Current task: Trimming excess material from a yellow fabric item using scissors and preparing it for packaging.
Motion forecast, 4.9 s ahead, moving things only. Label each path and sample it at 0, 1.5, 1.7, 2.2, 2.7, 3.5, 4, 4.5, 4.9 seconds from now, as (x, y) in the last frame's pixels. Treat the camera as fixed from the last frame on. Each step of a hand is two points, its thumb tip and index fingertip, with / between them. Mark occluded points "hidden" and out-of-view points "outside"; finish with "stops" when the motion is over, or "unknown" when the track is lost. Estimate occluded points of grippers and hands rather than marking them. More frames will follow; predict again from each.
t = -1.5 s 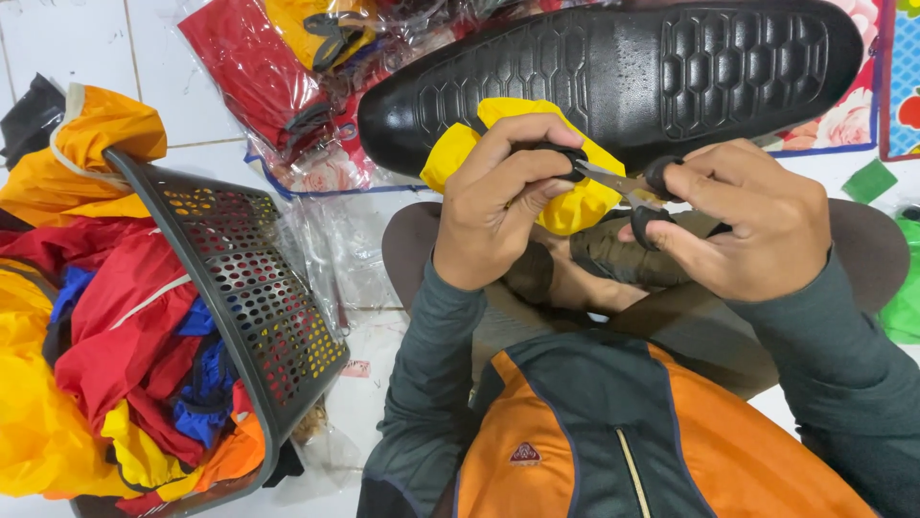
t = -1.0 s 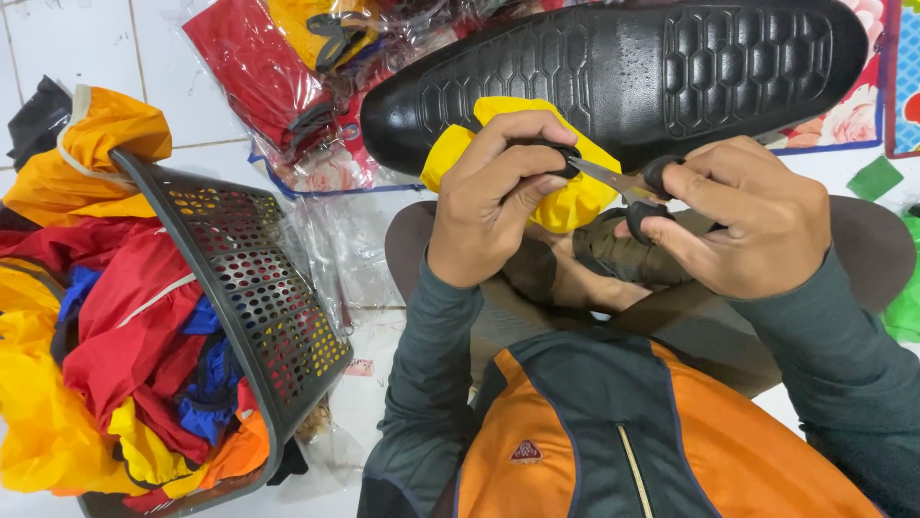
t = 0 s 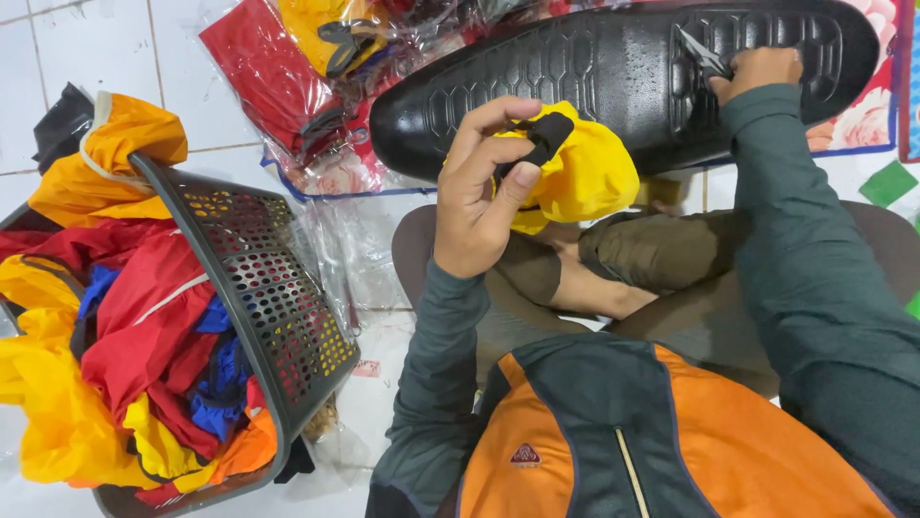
yellow fabric cover with black elastic trim: (572, 170) (629, 185) (644, 181) (641, 210) (616, 200) (514, 174) (572, 189) (576, 196) (588, 199)
left hand: (530, 165)/(537, 155) (490, 141)/(486, 147) (482, 148)/(480, 155) (535, 141)/(529, 123) (572, 142)/(590, 122) (546, 171)/(593, 144) (563, 155)/(586, 140) (539, 147)/(556, 121) (525, 147)/(566, 112)
right hand: (709, 76)/(740, 81) (731, 78)/(720, 67) (752, 55)/(747, 72) (708, 81)/(690, 104) (673, 110)/(660, 112) (600, 159)/(615, 155) (674, 120)/(666, 121) (633, 162)/(614, 111) (624, 174)/(638, 98)

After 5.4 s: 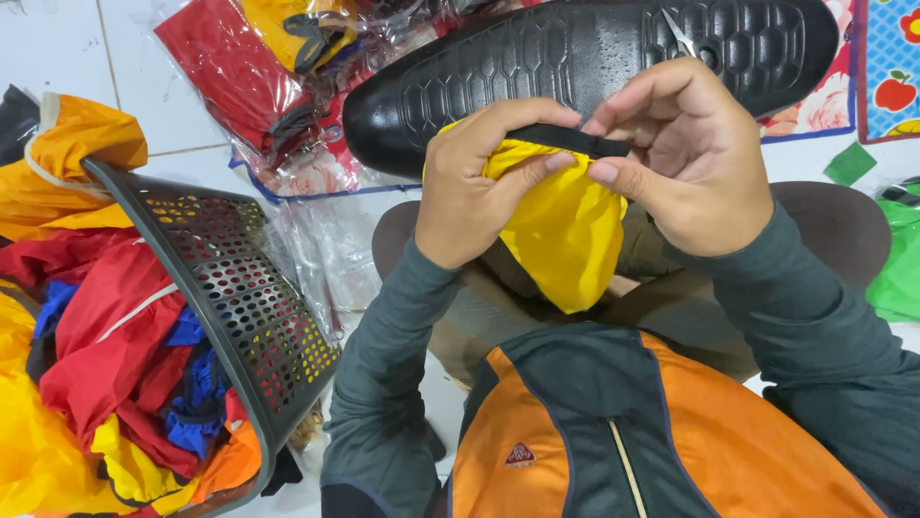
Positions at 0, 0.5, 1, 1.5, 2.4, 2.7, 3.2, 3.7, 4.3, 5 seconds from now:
yellow fabric cover with black elastic trim: (558, 209) (554, 210) (553, 205) (581, 185) (543, 219) (538, 215) (519, 235) (514, 242) stops
black-handled scissors: (687, 45) (687, 45) (687, 45) (686, 39) (690, 72) (657, 76) (640, 156) stops
left hand: (569, 151)/(568, 118) (569, 154)/(554, 127) (564, 151)/(552, 132) (553, 135)/(556, 125) (555, 138)/(557, 121) (544, 135)/(550, 121) (548, 149)/(557, 138) (549, 157)/(558, 147) (548, 155)/(557, 152) (548, 159)/(557, 156)
right hand: (596, 170)/(619, 109) (594, 164)/(612, 128) (605, 145)/(604, 121) (681, 44)/(690, 28) (697, 94)/(713, 65) (655, 109)/(685, 71) (652, 181)/(682, 122) (649, 180)/(681, 122) (655, 174)/(684, 122) (664, 175)/(686, 123)

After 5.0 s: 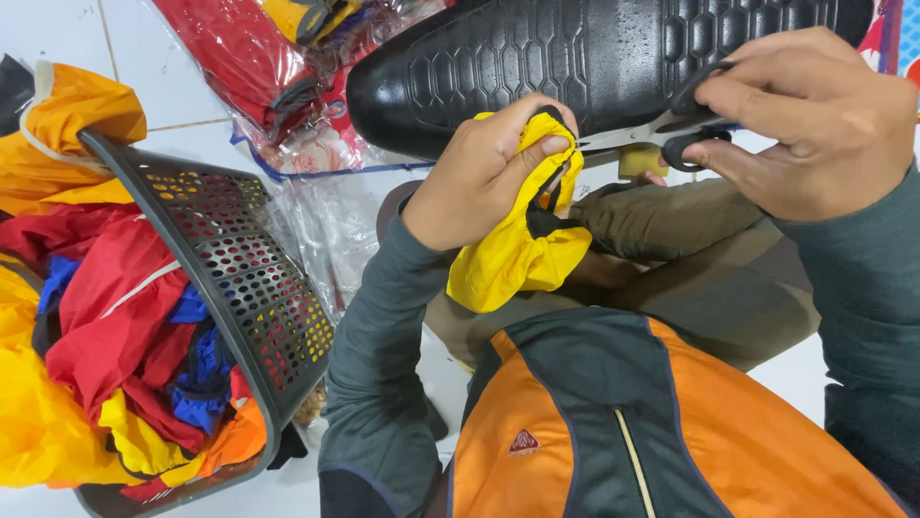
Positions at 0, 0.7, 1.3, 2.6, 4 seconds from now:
left hand: (563, 137)/(572, 133) (560, 137)/(572, 140) (559, 136)/(571, 139) (569, 176)/(575, 171) (568, 183)/(572, 178)
right hand: (682, 156)/(710, 101) (683, 124)/(720, 90) (689, 107)/(724, 90) (684, 159)/(699, 99) (681, 158)/(696, 104)

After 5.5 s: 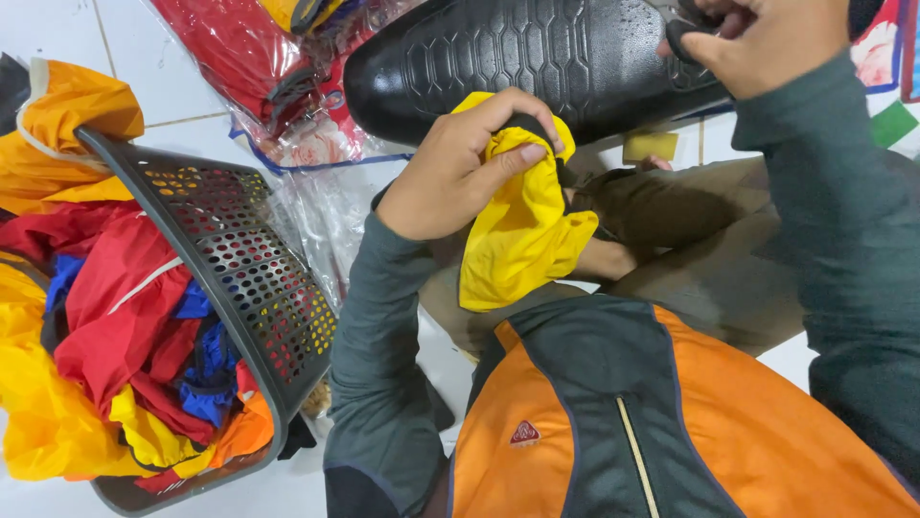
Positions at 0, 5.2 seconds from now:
yellow fabric cover with black elastic trim: (520, 213) (603, 31)
left hand: (544, 144)/(551, 136) (403, 102)/(389, 96)
right hand: (675, 38)/(708, 23) outside

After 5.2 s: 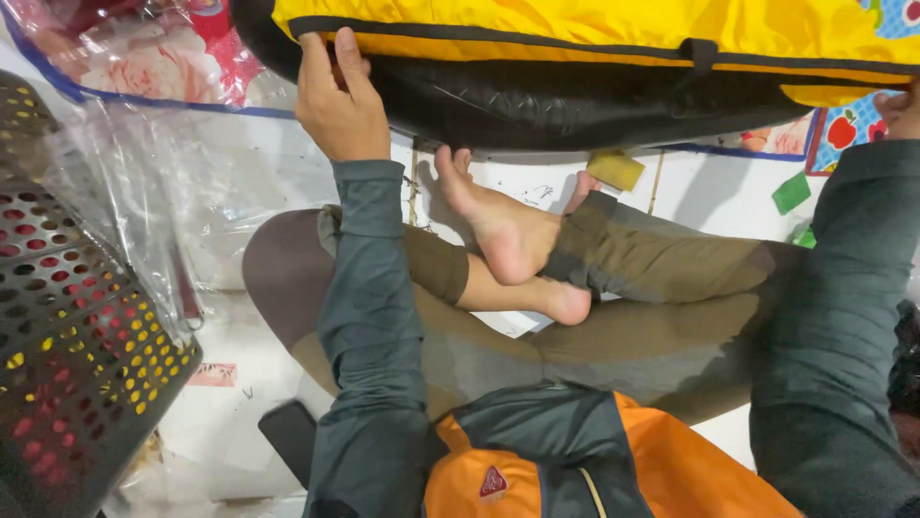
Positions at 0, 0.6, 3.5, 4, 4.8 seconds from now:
yellow fabric cover with black elastic trim: (589, 32) (552, 46) hidden (507, 112) (508, 113)
left hand: (348, 44)/(322, 29) (327, 50)/(322, 59) (396, 115)/(372, 104) (574, 133)/(571, 134) (577, 142)/(559, 147)
right hand: (885, 73)/(895, 73) (814, 65)/(840, 61) unknown

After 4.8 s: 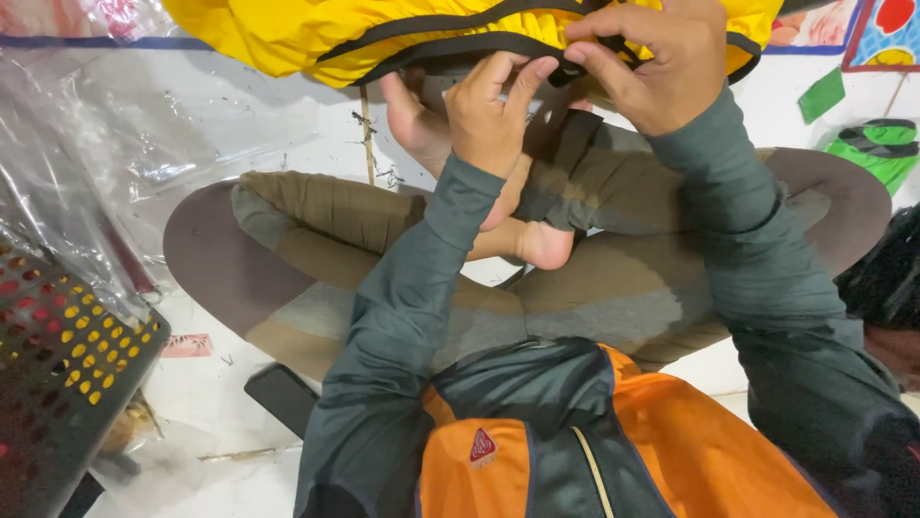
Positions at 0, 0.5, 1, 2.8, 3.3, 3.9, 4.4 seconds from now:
yellow fabric cover with black elastic trim: (460, 32) (460, 35) (448, 36) (372, 56) (365, 46) (368, 77) (370, 86)
black-handled scissors: hidden hidden hidden hidden hidden outside (709, 69)
left hand: (549, 64)/(528, 72) (550, 68)/(534, 78) (567, 62)/(557, 34) outside/(383, 13) outside (498, 49)/(492, 20) (520, 66)/(502, 48)
right hand: (565, 45)/(578, 29) (586, 42)/(583, 49) (593, 38)/(592, 46) (777, 58)/(782, 50) unknown

